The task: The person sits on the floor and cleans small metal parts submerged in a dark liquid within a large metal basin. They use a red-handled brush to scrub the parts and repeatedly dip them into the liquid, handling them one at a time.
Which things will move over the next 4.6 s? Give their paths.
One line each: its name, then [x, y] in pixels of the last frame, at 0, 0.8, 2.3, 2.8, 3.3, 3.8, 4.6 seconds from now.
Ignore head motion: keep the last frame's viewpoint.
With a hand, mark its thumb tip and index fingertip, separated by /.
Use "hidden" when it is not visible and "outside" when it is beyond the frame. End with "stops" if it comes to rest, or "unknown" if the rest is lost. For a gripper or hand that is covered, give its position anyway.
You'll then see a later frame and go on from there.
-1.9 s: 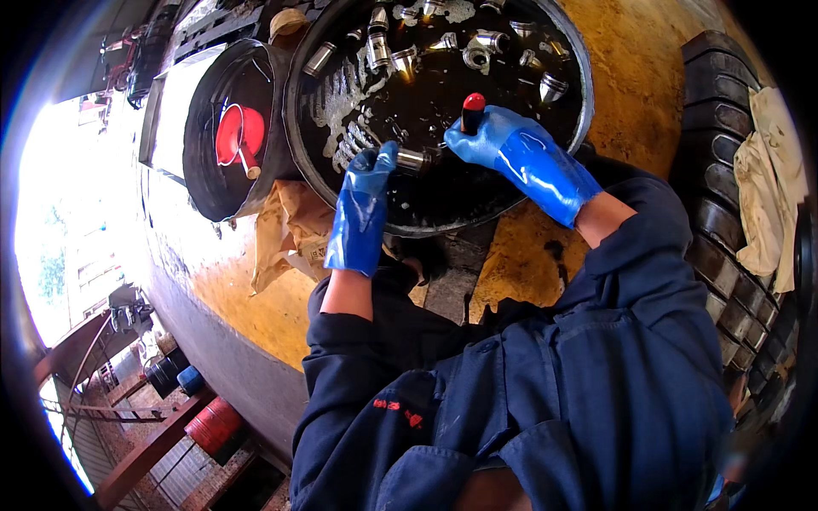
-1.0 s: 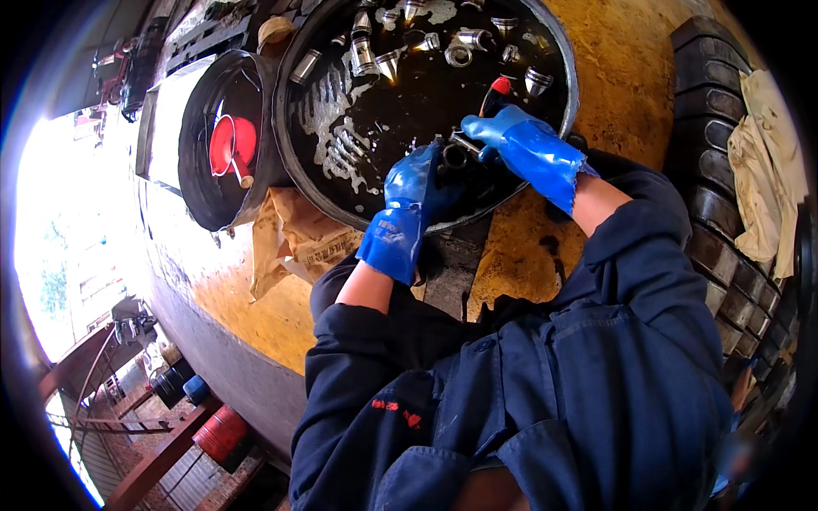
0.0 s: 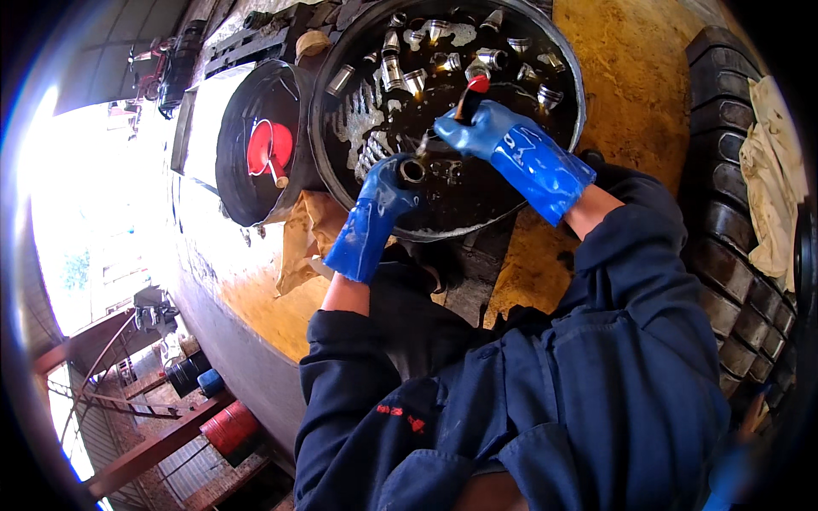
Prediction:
red-tipped cleaning brush: [458, 118] [440, 181] [454, 144] [443, 165] [472, 147] [442, 170] [439, 135]
shiny cylindrical metal fitting: [410, 172] [412, 197] [406, 166] [416, 182] [410, 183] [419, 185] [400, 170]
left hand: [419, 189]/[416, 165] [421, 225]/[431, 192] [399, 168]/[407, 143] [429, 204]/[431, 178] [426, 213]/[430, 184] [435, 210]/[441, 183] [422, 176]/[413, 161]
right hand: [435, 127]/[449, 130] [433, 187]/[410, 180] [438, 132]/[443, 143] [443, 167]/[420, 157] [476, 148]/[471, 143] [437, 179]/[424, 168] [421, 130]/[427, 146]

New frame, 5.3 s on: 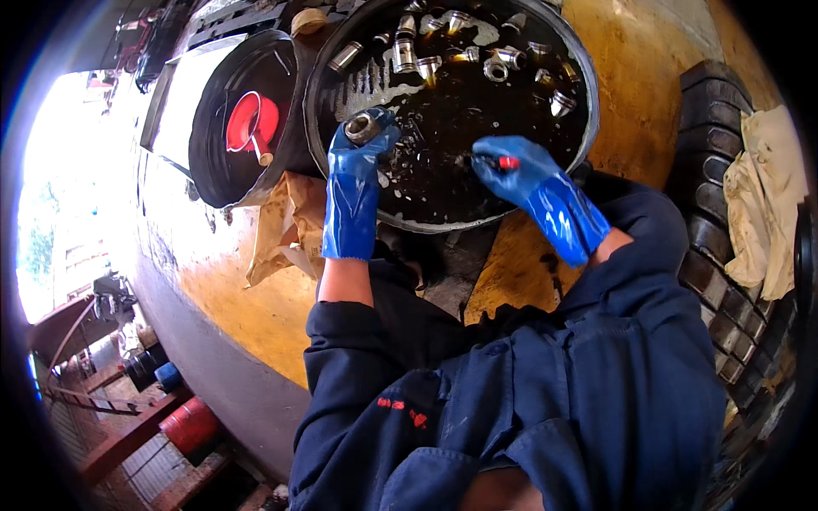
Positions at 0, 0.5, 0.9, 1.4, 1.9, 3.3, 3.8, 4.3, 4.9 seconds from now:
red-tipped cleaning brush: [487, 161] [499, 167] [498, 168] [501, 166] [498, 169] [513, 165] [481, 172] [469, 189] [458, 186]
shiny cylindrical metal fitting: [363, 128] [336, 128] [329, 131] [334, 128] [336, 129] hidden hidden hidden hidden
shiny cylindrical metal fitting: [561, 105] [561, 105] [561, 105] [561, 105] [561, 105] [561, 105] [561, 105] [550, 112] [536, 121]
left hand: [390, 132]/[381, 114] [351, 121]/[340, 105] [339, 124]/[335, 106] [345, 120]/[341, 105] [347, 120]/[344, 105] [309, 216]/[296, 201] [470, 119]/[468, 98] [551, 113]/[554, 95] [531, 118]/[525, 118]
right hand: [479, 161]/[478, 150] [490, 166]/[494, 159] [491, 167]/[494, 164] [492, 168]/[495, 162] [491, 166]/[494, 161] [503, 165]/[505, 160] [478, 175]/[491, 174] [465, 189]/[473, 167] [460, 189]/[468, 176]

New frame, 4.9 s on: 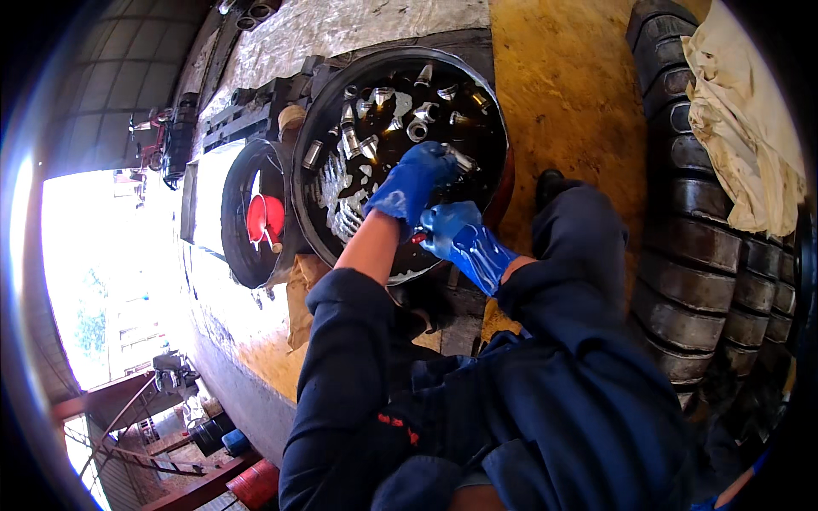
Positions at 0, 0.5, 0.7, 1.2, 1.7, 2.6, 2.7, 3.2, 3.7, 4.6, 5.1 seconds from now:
red-tipped cleaning brush: [423, 235] [419, 165] [407, 179] [418, 179] [425, 178] [431, 190] [430, 192] [414, 184] [407, 200] [402, 191] [401, 192]
shiny cylindrical metal fitting: [459, 161] [382, 206] [388, 204] [396, 210] [406, 220] [401, 228] [401, 229] [402, 227] [400, 234] [390, 236] [379, 228]
left hand: [457, 159]/[457, 160] [386, 212]/[389, 207] [394, 210]/[399, 206] [405, 221]/[402, 211] [421, 231]/[416, 225] [407, 241]/[407, 234] [407, 229]/[409, 233] [417, 230]/[416, 225] [414, 249]/[412, 237] [414, 238]/[411, 228] [395, 240]/[395, 227]
right hand: [424, 237]/[431, 224] [400, 169]/[416, 178] [389, 183]/[406, 187] [404, 183]/[425, 187] [410, 183]/[423, 193] [418, 197]/[435, 196] [421, 201]/[436, 200] [400, 188]/[414, 190] [394, 206]/[411, 206] [385, 188]/[400, 202] [383, 194]/[406, 194]

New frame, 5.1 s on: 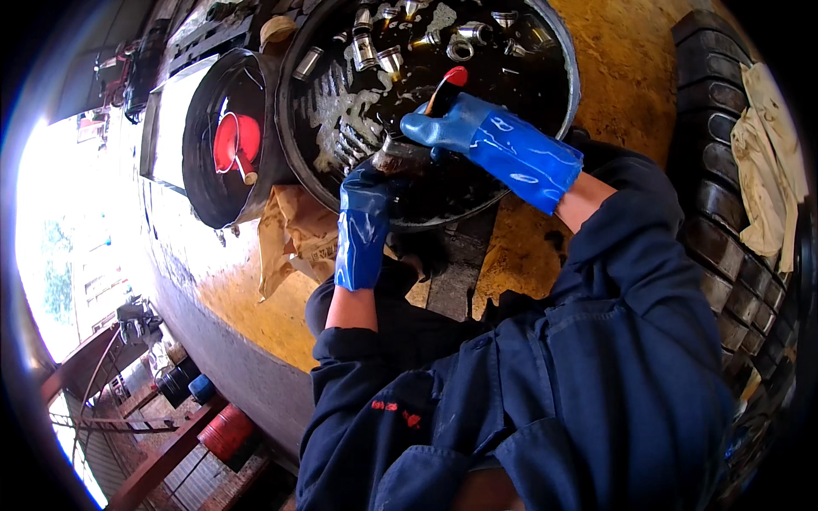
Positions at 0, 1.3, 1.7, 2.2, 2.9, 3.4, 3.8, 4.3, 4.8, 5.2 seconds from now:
red-tipped cleaning brush: [424, 124] [448, 125] [469, 105] [439, 128] [449, 133] [434, 170] [448, 128] [459, 108] [461, 110] [466, 120]
shiny cylindrical metal fitting: [385, 166] [386, 151] [376, 143] [375, 145] [379, 155] [388, 168] [390, 151] [371, 148] [409, 159] [431, 156]
left hand: [402, 182]/[401, 165] [357, 145]/[368, 139] [373, 157]/[369, 142] [366, 154]/[371, 149] [348, 152]/[375, 154] [383, 153]/[397, 157] [358, 139]/[381, 140] [354, 148]/[362, 145] [421, 158]/[409, 161] [447, 155]/[432, 136]
right hand: [405, 124]/[427, 127] [434, 120]/[442, 129] [455, 108]/[468, 121] [433, 104]/[429, 118] [454, 139]/[439, 124] [423, 168]/[397, 162] [428, 136]/[437, 140] [446, 110]/[455, 117] [441, 119]/[458, 125] [453, 127]/[469, 132]

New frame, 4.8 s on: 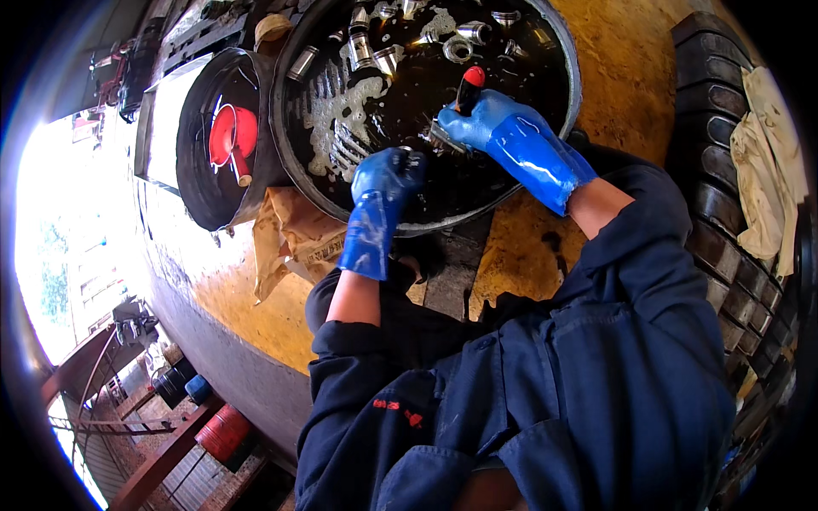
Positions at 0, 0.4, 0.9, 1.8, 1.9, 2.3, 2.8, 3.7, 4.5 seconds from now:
red-tipped cleaning brush: [459, 112] [464, 122] [454, 117] [445, 95] [443, 94] [427, 91] [457, 114] [438, 137] [444, 123]
shiny cylindrical metal fitting: [405, 161] [428, 159] [423, 133] [368, 147] [366, 153] [394, 151] [377, 156] [383, 178] [393, 155]
left hand: [417, 160]/[405, 163] [444, 159]/[429, 139] [429, 156]/[415, 137] [377, 154]/[375, 129] [370, 157]/[372, 127] [414, 167]/[404, 146] [405, 172]/[392, 144] [400, 202]/[405, 172] [389, 172]/[391, 146]
right hand: [439, 122]/[455, 127] [450, 129]/[466, 134] [455, 123]/[467, 122] [435, 94]/[441, 98] [429, 92]/[435, 96] [401, 100]/[409, 106] [441, 119]/[455, 122] [436, 147]/[415, 140] [415, 125]/[441, 137]

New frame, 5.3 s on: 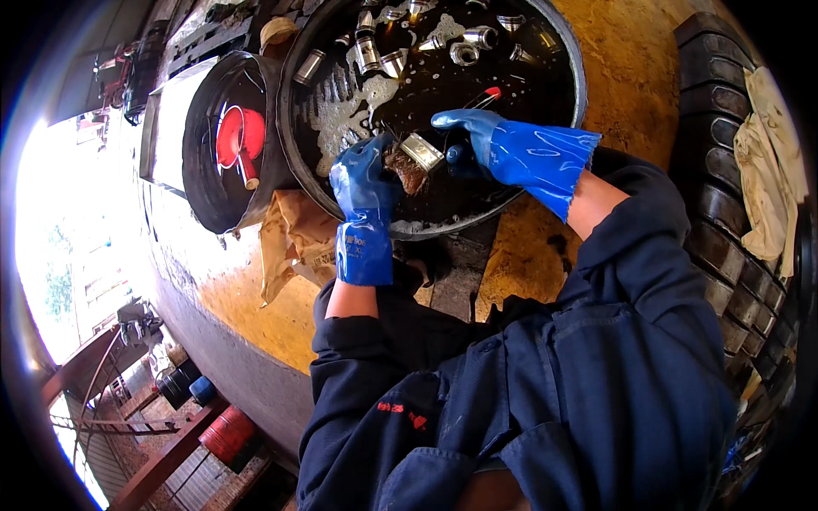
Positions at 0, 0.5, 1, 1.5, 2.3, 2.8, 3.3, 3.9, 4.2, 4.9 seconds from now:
red-tipped cleaning brush: [445, 134] [435, 145] [461, 123] [434, 142] [460, 98] [485, 156] [498, 141] stops
shiny cylindrical metal fitting: [390, 157] [401, 169] [394, 167] [420, 173] [438, 146] [331, 123] [303, 137] [296, 148] stops
left hand: [389, 165]/[388, 137] [419, 191]/[414, 166] [415, 188]/[411, 161] [442, 195]/[434, 171] [459, 161]/[446, 143] [366, 122]/[347, 103] [322, 126]/[307, 112] [302, 137]/[292, 122] stops
right hand: [436, 117]/[436, 126] [433, 154]/[414, 146] [459, 130]/[462, 123] [440, 151]/[439, 145] [465, 107]/[470, 100] [481, 157]/[485, 155] [495, 146]/[502, 144] stops

